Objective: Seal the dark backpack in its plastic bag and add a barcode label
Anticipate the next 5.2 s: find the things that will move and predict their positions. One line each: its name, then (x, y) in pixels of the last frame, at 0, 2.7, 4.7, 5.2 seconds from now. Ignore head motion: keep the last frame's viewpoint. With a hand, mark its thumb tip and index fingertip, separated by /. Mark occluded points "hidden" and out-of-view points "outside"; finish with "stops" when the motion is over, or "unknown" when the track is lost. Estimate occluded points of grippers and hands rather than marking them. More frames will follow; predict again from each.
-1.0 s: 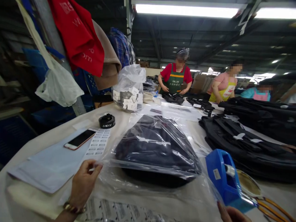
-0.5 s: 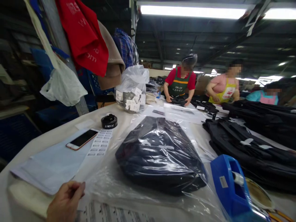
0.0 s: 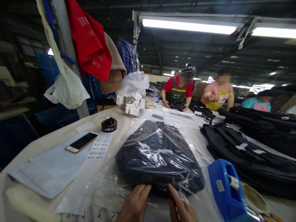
left hand: (143, 197)/(154, 184) (148, 173)/(150, 163) (106, 199)/(110, 187) (104, 163)/(101, 170)

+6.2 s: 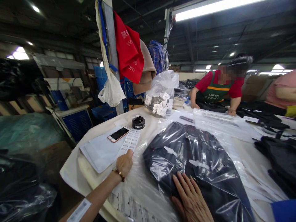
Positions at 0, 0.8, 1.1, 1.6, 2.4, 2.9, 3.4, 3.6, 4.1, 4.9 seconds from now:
dark backpack in clear plastic bag: (192, 168) (186, 162) (186, 162) (184, 163) (188, 165) stops
left hand: (132, 153)/(131, 156) (178, 199)/(188, 184) (178, 205)/(188, 185) (177, 203)/(186, 184) (179, 206)/(186, 183) (179, 206)/(187, 184) (175, 204)/(185, 185) (178, 196)/(182, 188) (184, 200)/(182, 199) (183, 195)/(179, 197)
right hand: (173, 197)/(173, 178) (201, 217)/(196, 195) outside outside outside outside (205, 210)/(207, 215) (206, 210)/(207, 216) outside outside

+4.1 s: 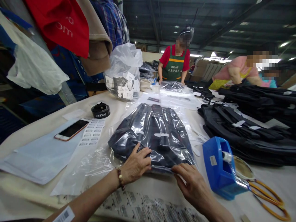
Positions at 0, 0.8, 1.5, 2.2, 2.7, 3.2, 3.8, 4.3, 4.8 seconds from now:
dark backpack in clear plastic bag: (153, 138) (153, 138) (154, 137) (152, 137) (151, 137) (147, 137) (146, 137) (149, 138) (148, 139)
strip of clear tape: hidden hidden hidden hidden hidden hidden (236, 198) (212, 190) (186, 181)
left hand: (150, 167)/(149, 167) (149, 164)/(147, 166) (154, 162)/(157, 161) (159, 171)/(174, 169) (156, 169)/(169, 166) (159, 172)/(169, 165) (160, 173)/(169, 166) (158, 173)/(169, 166) (164, 180)/(169, 165)
right hand: (178, 174)/(172, 173) (184, 179)/(183, 181) (182, 168)/(187, 171) (205, 177)/(202, 175) (205, 177)/(201, 175) (240, 170)/(236, 178) (241, 202)/(234, 201) unknown

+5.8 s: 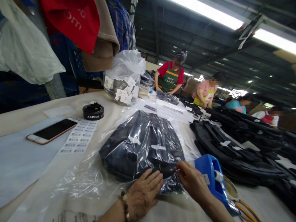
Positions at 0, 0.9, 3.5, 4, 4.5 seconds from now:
dark backpack in clear plastic bag: (144, 149) (152, 153) hidden (147, 153) (147, 154)
left hand: (161, 202)/(165, 182) (98, 179)/(96, 183) unknown
right hand: (177, 171)/(174, 172) (167, 202)/(161, 188) unknown

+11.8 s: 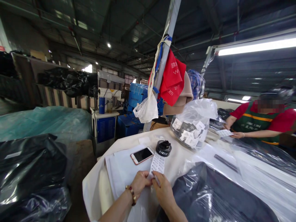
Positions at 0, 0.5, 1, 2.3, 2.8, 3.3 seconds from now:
white barcode label: hidden (153, 175) (167, 169) outside (253, 207) (242, 209)
left hand: (155, 184)/(155, 182) (155, 184)/(156, 182) (156, 184)/(156, 180) (236, 220)/outside (262, 209)/(246, 201) (250, 212)/(240, 206)
right hand: (155, 180)/(152, 173) (155, 176)/(152, 176) (171, 169)/(168, 167) outside outside/(214, 212) outside/(209, 211)

